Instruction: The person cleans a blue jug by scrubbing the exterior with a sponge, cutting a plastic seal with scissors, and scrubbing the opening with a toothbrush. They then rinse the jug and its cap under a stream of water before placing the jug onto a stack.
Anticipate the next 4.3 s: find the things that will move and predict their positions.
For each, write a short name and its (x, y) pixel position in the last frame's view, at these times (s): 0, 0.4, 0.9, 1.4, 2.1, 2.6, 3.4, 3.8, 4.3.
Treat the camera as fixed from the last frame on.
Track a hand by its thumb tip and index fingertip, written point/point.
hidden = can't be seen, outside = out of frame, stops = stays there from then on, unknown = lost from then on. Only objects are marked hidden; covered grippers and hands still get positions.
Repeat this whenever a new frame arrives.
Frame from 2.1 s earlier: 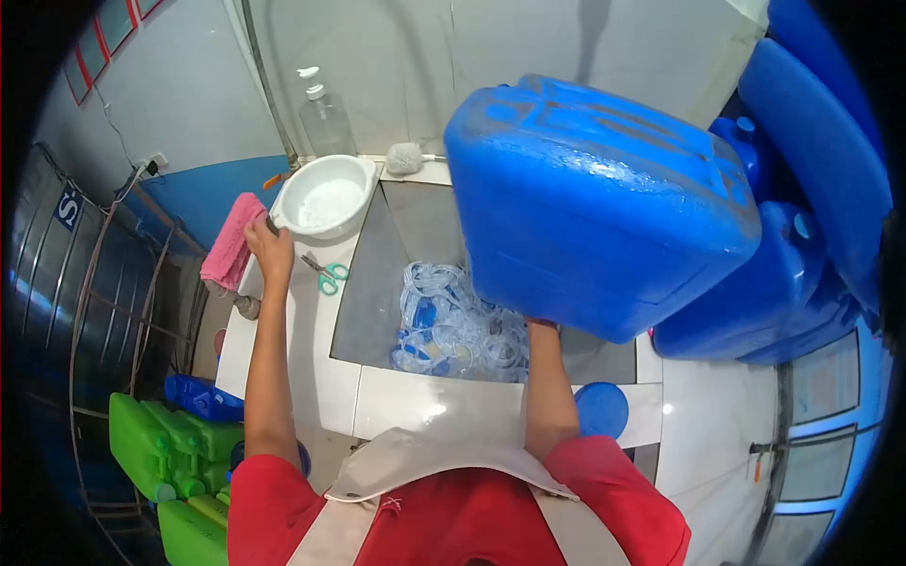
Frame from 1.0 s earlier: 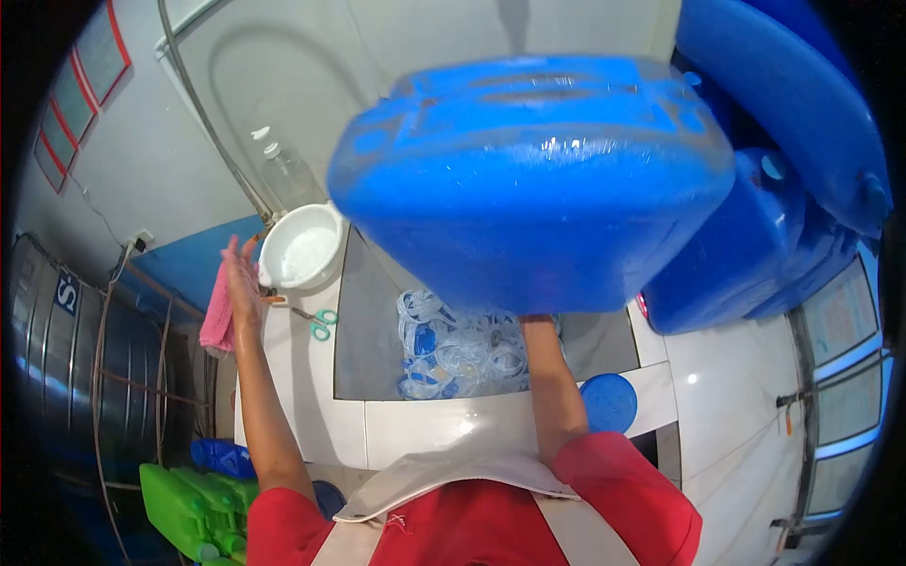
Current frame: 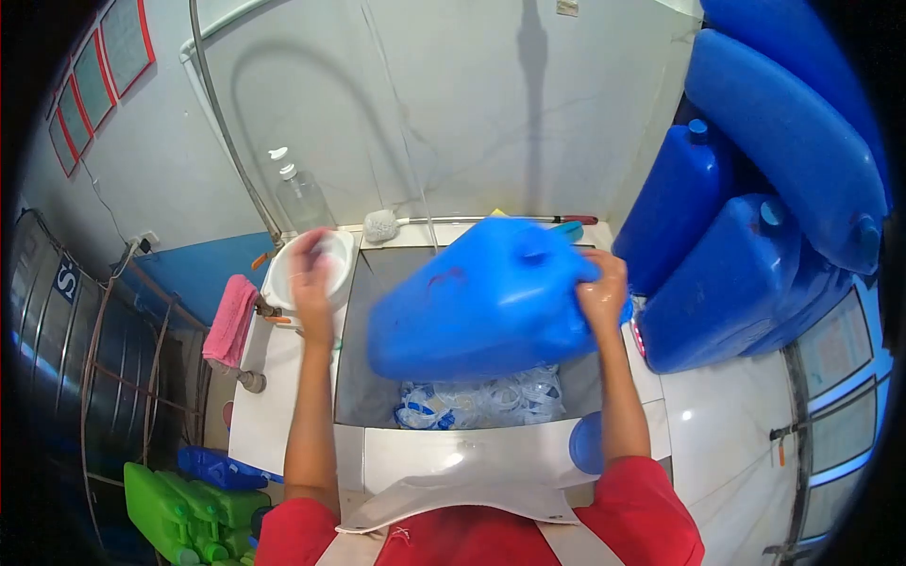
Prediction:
large blue jug: (481, 301) (478, 329) (459, 327) (380, 317) (333, 344) (338, 340) (347, 335) (344, 336) (336, 334)
teal scrub brush: (568, 231) (568, 231) (568, 231) (534, 211) (445, 220) (456, 223) (475, 228) (473, 235) (470, 242)
left hand: (331, 265)/(322, 238) (462, 294)/(461, 279) (447, 310)/(444, 297) (283, 357)/(284, 326) (242, 409)/(231, 403) (255, 406)/(252, 408) (264, 396)/(260, 394) (261, 388)/(253, 390) (255, 393)/(249, 398)
right hand: (588, 278)/(590, 261) (477, 275)/(475, 264) (508, 203)/(511, 204) (541, 199)/(540, 200) (454, 209)/(446, 217) (449, 239)/(441, 247) (472, 230)/(464, 236) (459, 240)/(450, 246) (455, 237)/(447, 243)

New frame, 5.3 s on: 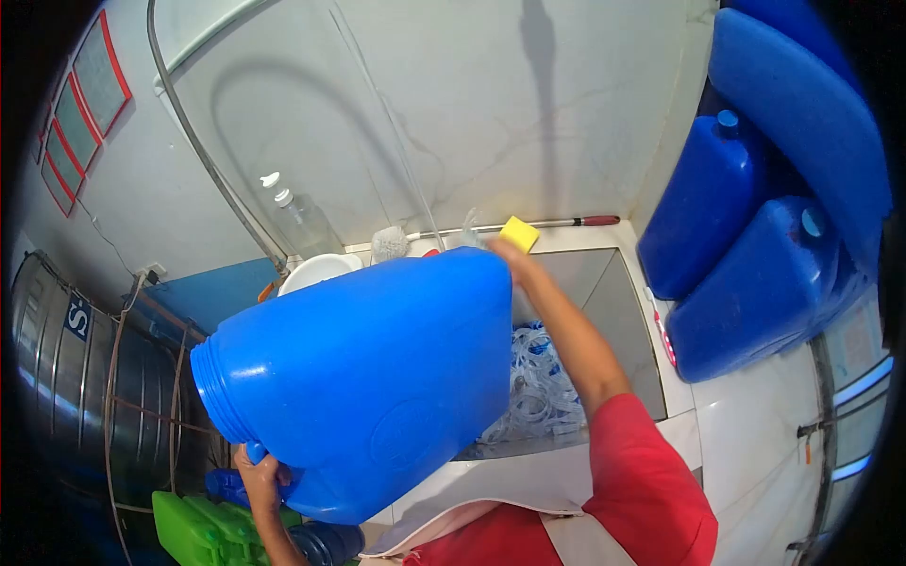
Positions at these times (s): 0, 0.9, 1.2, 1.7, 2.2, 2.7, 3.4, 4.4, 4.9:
large blue jug: (361, 379) (354, 374) (352, 372) (371, 368) (472, 394) (462, 409) (465, 408) (523, 379) (530, 371)
wide blue jug lid: hidden hidden hidden hidden (649, 454) (611, 368) (440, 302) (606, 355) (613, 361)
teal scrub brush: (476, 241) (504, 276) (512, 287) (571, 234) stops
left hand: (277, 446)/(270, 447) (266, 446)/(263, 445) (265, 438)/(257, 437) (270, 442)/(247, 422) (396, 416)/(395, 371) (445, 419)/(444, 404) (454, 421)/(455, 405) (537, 367)/(534, 355) (529, 360)/(525, 354)
right hand: (481, 247)/(471, 254) (461, 276)/(452, 285) (520, 280)/(520, 281) (571, 231)/(565, 212) (627, 447)/(642, 424) (631, 363)/(617, 344) (451, 297)/(457, 286) (577, 371)/(587, 315) (592, 385)/(582, 326)

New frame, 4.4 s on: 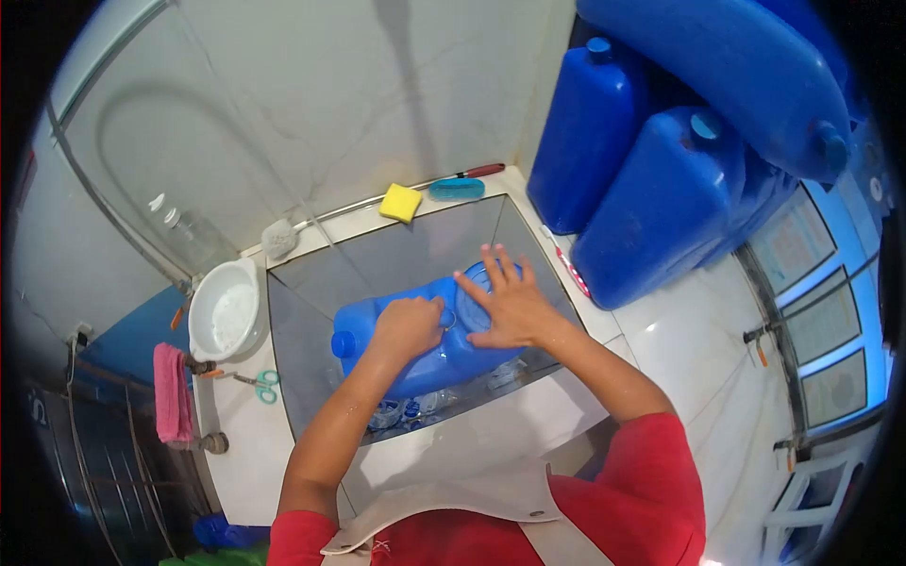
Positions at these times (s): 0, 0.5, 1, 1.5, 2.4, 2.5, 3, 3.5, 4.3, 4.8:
large blue jug: (425, 340) (428, 332) (431, 331) (414, 321) (416, 335) (413, 346) (302, 418) outside (144, 509) (194, 496)
wide blue jug lid: (488, 294) (493, 301) (494, 291) (466, 250) (414, 283) (423, 313) (186, 436) hidden (115, 511) (166, 500)
left hand: (436, 325)/(431, 314) (427, 319)/(422, 315) (438, 309)/(432, 301) (395, 292)/(388, 280) (386, 326)/(382, 307) (385, 348)/(382, 326) (239, 497)/(213, 465) unknown
right hand: (477, 320)/(473, 261) (495, 331)/(467, 273) (487, 324)/(468, 270) (377, 225)/(387, 222) (451, 250)/(441, 246) (501, 268)/(490, 261) (490, 352)/(474, 340) outside (146, 533)/(136, 517) (182, 504)/(176, 493)

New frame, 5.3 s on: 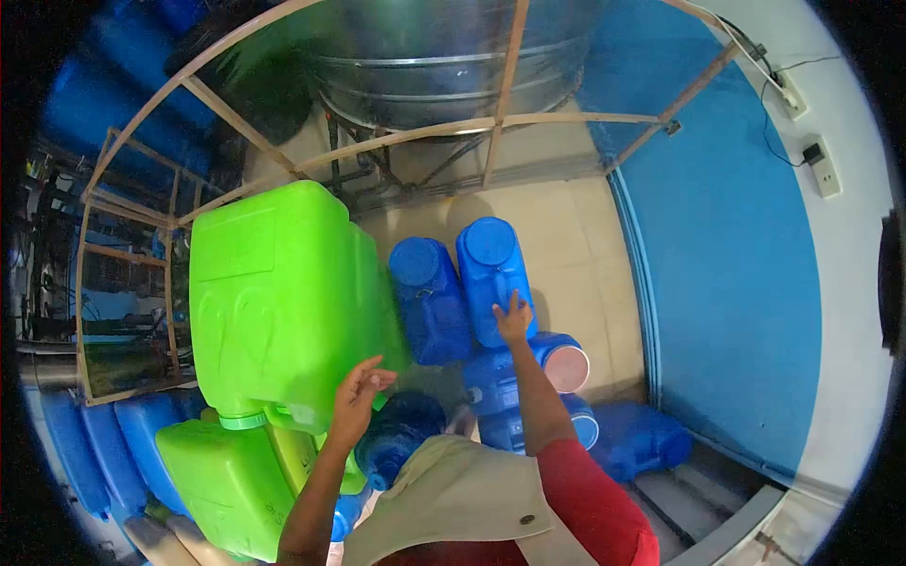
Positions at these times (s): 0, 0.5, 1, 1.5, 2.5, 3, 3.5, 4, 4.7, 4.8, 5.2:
blue jug with marker initials: (510, 376) (517, 372) outside hidden outside stops
wide reddish jug lid: (565, 368) (574, 363) hidden hidden outside hidden hidden hidden hidden hidden hidden
left hand: (379, 376)/(385, 359) (386, 447)/(395, 427) unknown
right hand: (499, 311)/(521, 295) (515, 377)/(511, 380) unknown

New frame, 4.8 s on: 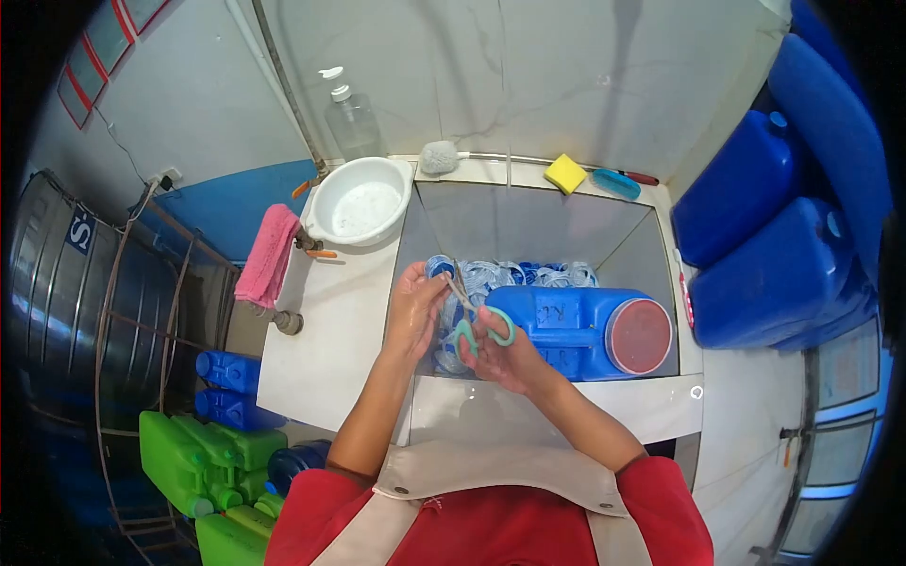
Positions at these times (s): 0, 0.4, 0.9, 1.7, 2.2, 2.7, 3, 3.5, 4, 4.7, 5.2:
small blue spout cap: (440, 269) (446, 266) (455, 268) (454, 264) (448, 263) (469, 278) (479, 277) (472, 276) (483, 292) (465, 289) (437, 270)
mint-handled scissors: (474, 314) (488, 308) (499, 305) (498, 304) (478, 304) (485, 274) (478, 283) (497, 277) (504, 268) (504, 225) (553, 225)
left hand: (449, 277)/(446, 267) (454, 271)/(445, 262) (462, 275)/(454, 264) (461, 271)/(450, 260) (466, 278)/(453, 265) (481, 286)/(476, 268) (481, 288)/(479, 268) (478, 280)/(483, 267) (487, 288)/(489, 262) (464, 291)/(478, 264) (445, 261)/(452, 257)
right hand: (487, 304)/(471, 346) (510, 292)/(490, 337) (518, 290)/(499, 340) (520, 293)/(496, 343) (496, 294)/(483, 337) (496, 290)/(504, 269) (500, 296)/(505, 282) (505, 292)/(504, 276) (506, 283)/(513, 264) (516, 235)/(522, 219) (553, 243)/(562, 243)

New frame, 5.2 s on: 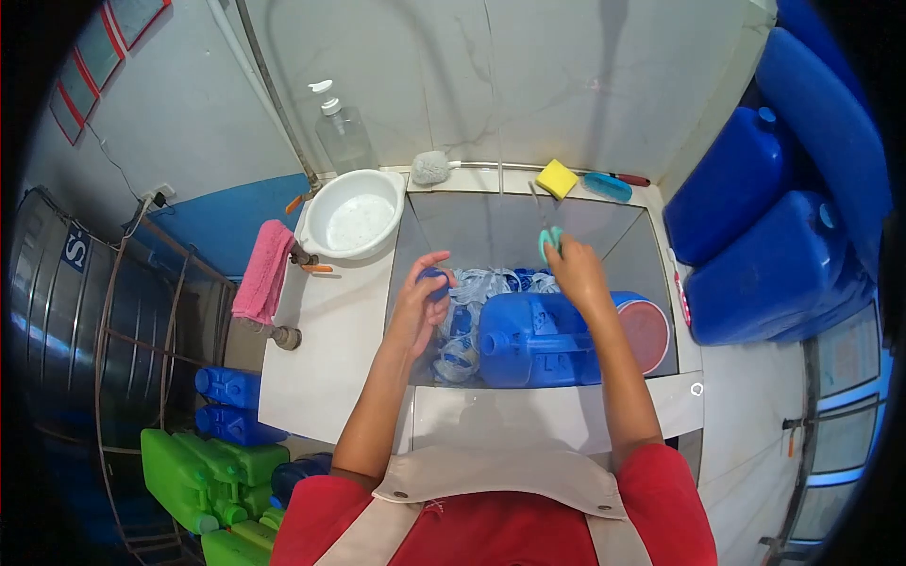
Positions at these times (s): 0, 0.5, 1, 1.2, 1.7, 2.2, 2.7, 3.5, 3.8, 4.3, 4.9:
blue jug with marker initials: (555, 340) (555, 340) (555, 340) (555, 340) (555, 340) (555, 340) (553, 338) (475, 343) (477, 341) stops
wide reddish jug lid: (644, 337) (644, 337) (644, 337) (644, 337) (644, 337) (644, 337) (629, 338) (527, 349) (543, 347) (530, 344) (529, 346)
small blue spout cap: (433, 283) (449, 284) (459, 289) (461, 289) (462, 287) (463, 283) (349, 316) stops
mint-handled scissors: (546, 232) (473, 319) (487, 318) (489, 312) (484, 317) (483, 321) (683, 307) (492, 291) (569, 252) (497, 269) (558, 311)
left hand: (441, 272)/(447, 269) (425, 248)/(465, 269) (425, 250)/(467, 275) (425, 249)/(467, 272) (428, 250)/(469, 270) (427, 248)/(466, 267) (363, 309)/(350, 302) (514, 369)/(505, 332) (558, 369)/(557, 314) (546, 388)/(545, 369) (514, 333)/(489, 351)
right hand: (547, 250)/(556, 250) (470, 318)/(485, 328) (482, 312)/(498, 327) (485, 310)/(500, 324) (481, 315)/(499, 328) (483, 315)/(502, 328) (660, 312)/(662, 313) (507, 294)/(504, 294) (559, 253)/(550, 254) (503, 283)/(499, 288) (548, 312)/(547, 305)

